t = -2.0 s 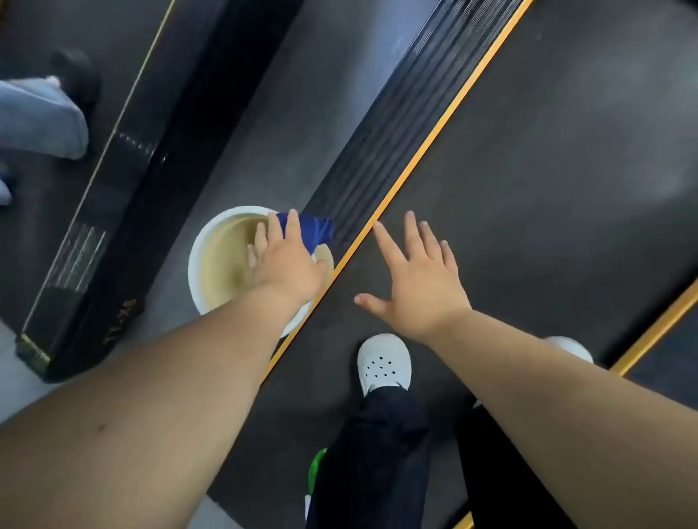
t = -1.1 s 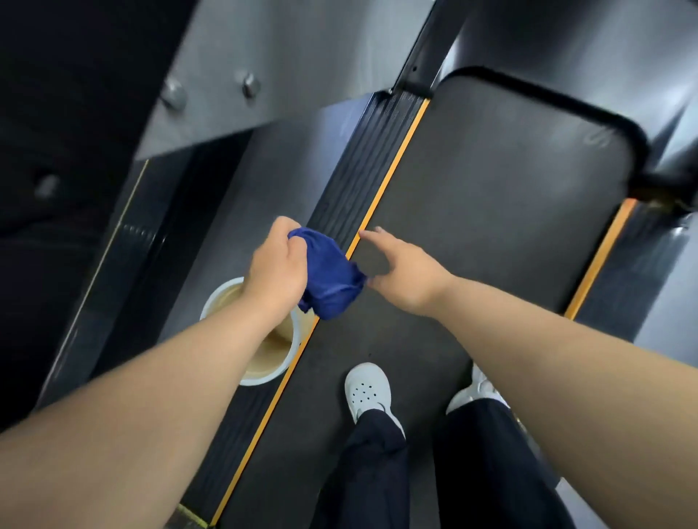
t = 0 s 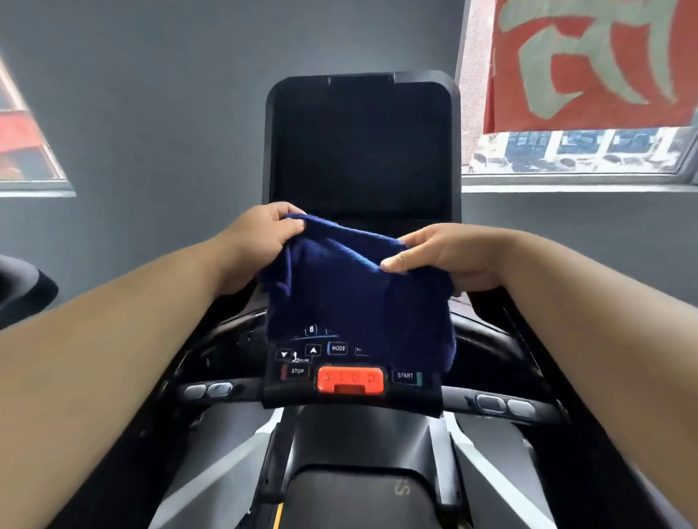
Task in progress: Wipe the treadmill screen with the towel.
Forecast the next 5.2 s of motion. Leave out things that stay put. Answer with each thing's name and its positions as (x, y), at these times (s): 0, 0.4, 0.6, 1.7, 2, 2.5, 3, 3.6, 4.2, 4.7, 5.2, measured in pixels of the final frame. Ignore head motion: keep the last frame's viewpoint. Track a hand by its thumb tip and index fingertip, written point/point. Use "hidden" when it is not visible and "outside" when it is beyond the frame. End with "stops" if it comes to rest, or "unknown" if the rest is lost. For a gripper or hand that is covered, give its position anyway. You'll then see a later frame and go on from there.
dark blue towel: (360, 292) (352, 231) (350, 208) (309, 126) (303, 108) (294, 123) (295, 138) (335, 120) (298, 148) (311, 163) (300, 148)
left hand: (300, 223)/(313, 228) (315, 182)/(314, 191) (335, 158)/(331, 166) (267, 137)/(264, 121) (269, 131)/(268, 126) (266, 131)/(267, 122) (266, 132)/(267, 123) (265, 133)/(267, 124) (265, 132)/(266, 125) (300, 165)/(314, 155) (295, 157)/(302, 137)
right hand: (385, 274)/(379, 279) (389, 219)/(379, 227) (374, 191)/(366, 203) (297, 118)/(305, 122) (298, 117)/(296, 106) (281, 135)/(277, 122) (288, 149)/(282, 140) (324, 117)/(329, 107) (283, 158)/(282, 145) (350, 149)/(346, 141) (346, 187)/(359, 166)

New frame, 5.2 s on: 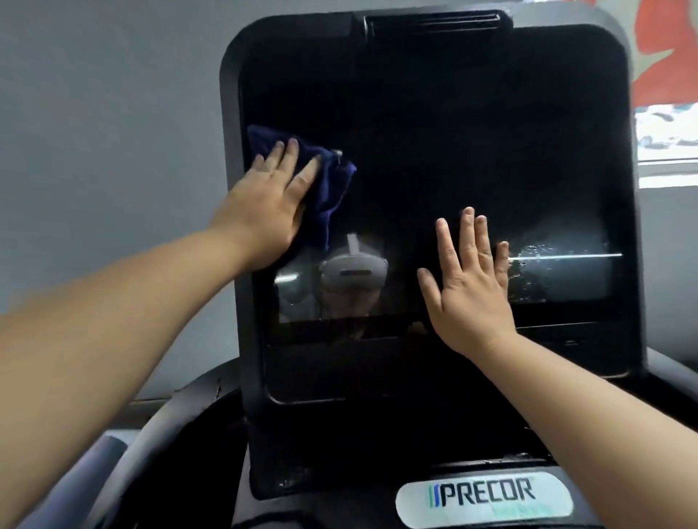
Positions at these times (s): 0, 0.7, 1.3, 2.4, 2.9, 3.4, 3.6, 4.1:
dark blue towel: (309, 180) (339, 321) (347, 332) (308, 237) (372, 343) (398, 361) (486, 335) (419, 309)
left hand: (301, 200)/(311, 155) (346, 350)/(352, 301) (332, 350)/(355, 311) (323, 259)/(306, 205) (282, 285)/(305, 250) (295, 293)/(301, 251) (294, 294)/(297, 248) (265, 281)/(237, 238)
right hand: (423, 268)/(444, 216) (425, 271)/(446, 222) (441, 338)/(454, 289) (442, 352)/(454, 302) (370, 363)/(366, 333) (400, 390)/(390, 363) (450, 332)/(463, 334) (390, 307)/(406, 266)

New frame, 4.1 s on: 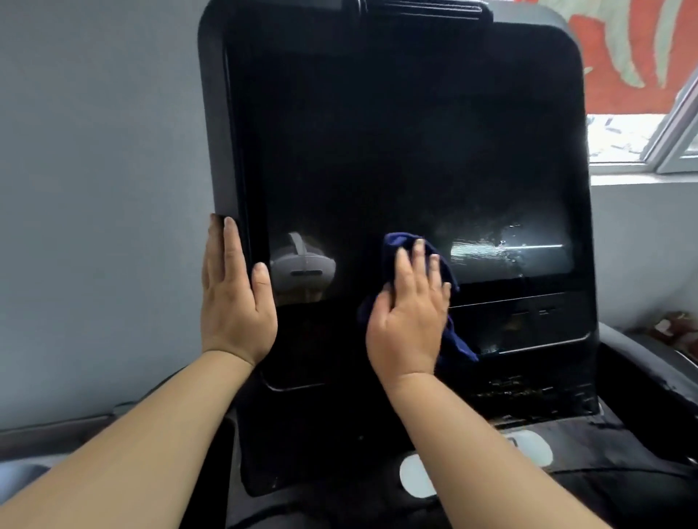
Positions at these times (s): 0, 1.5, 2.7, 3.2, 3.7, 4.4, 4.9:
dark blue towel: (414, 286) (303, 108) (379, 103) (401, 106) (411, 101) (500, 124) (472, 155)
left hand: (257, 262)/(224, 216) (229, 103)/(211, 68) (392, 81)/(353, 38) (411, 93)/(356, 55) (432, 96)/(391, 67) (490, 146)/(494, 103) (469, 179)/(466, 124)
right hand: (387, 285)/(400, 245) (268, 103)/(243, 68) (526, 109)/(547, 62) (567, 102)/(561, 63) (572, 116)/(579, 60) (578, 114)/(580, 66) (568, 131)/(586, 88)

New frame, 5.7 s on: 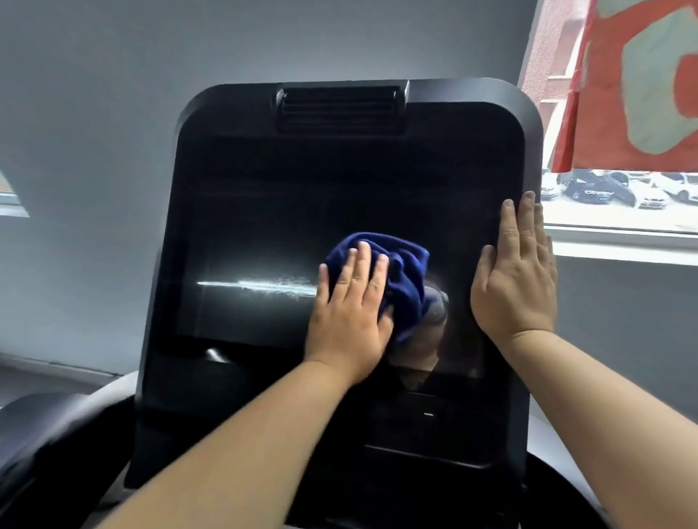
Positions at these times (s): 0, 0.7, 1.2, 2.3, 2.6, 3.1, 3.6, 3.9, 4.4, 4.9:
dark blue towel: (382, 281) (271, 270) (300, 281) (290, 388) (219, 399) (310, 417) (397, 422) (514, 435) (493, 368) (461, 345)
left hand: (383, 306)/(373, 254) (277, 289)/(248, 253) (302, 305)/(288, 260) (270, 417)/(292, 363) (159, 347)/(187, 322) (197, 366)/(228, 336) (269, 399)/(308, 370) (314, 372)/(346, 346) (342, 324)/(360, 302) (338, 327)/(360, 304)
right hand: (491, 246)/(513, 200) (471, 303)/(487, 258) (464, 363)/(477, 315) (357, 430)/(382, 380) (208, 434)/(234, 403) (303, 455)/(311, 437) (355, 433)/(387, 399) (504, 473)/(507, 441) (481, 390)/(489, 358) (409, 356)/(425, 316)

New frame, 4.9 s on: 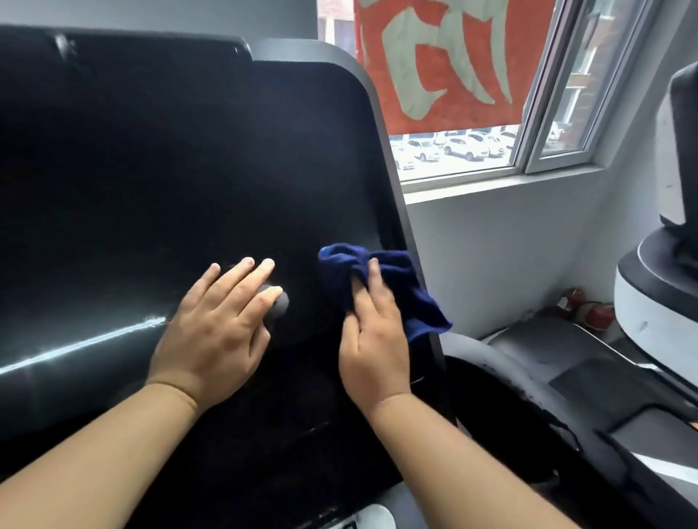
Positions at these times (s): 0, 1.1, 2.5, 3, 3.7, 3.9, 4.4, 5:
dark blue towel: (382, 286) (324, 234) (279, 97) (263, 114) (7, 152) (68, 102) outside outside
left hand: (260, 319)/(271, 288) (260, 324)/(268, 284) (160, 210)/(155, 159) (79, 197)/(106, 165) outside outside outside outside
right hand: (343, 315)/(341, 274) (324, 269)/(302, 243) (236, 112)/(256, 80) (227, 144)/(228, 98) outside (66, 149)/(47, 115) outside outside

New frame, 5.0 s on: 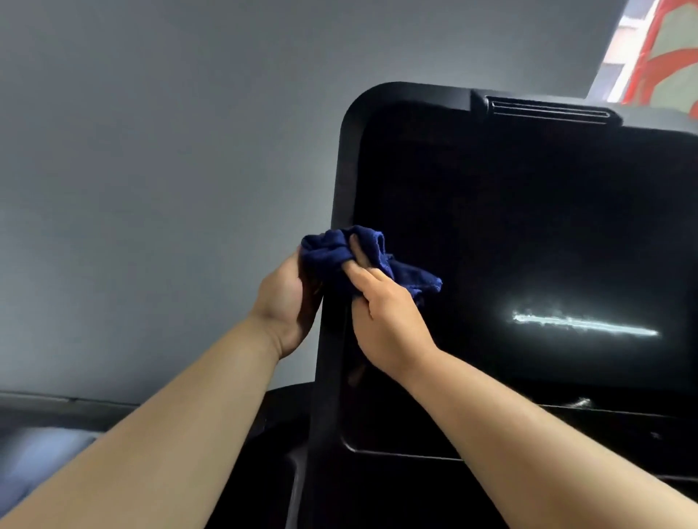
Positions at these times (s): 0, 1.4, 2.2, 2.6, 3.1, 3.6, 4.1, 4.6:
dark blue towel: (360, 262) outside outside outside (660, 140) (630, 140) (511, 130) (493, 120)
left hand: (329, 248)/(347, 241) (607, 443)/(594, 402) (672, 358)/(665, 325) (686, 262)/(673, 234) (619, 216)/(607, 195) (467, 168)/(478, 123) (370, 168)/(386, 129) (372, 162)/(381, 123)
right hand: (360, 293)/(338, 258) outside/(683, 524) outside outside (667, 158)/(664, 141) (626, 148)/(631, 137) (517, 138)/(523, 116) (504, 126)/(501, 96)

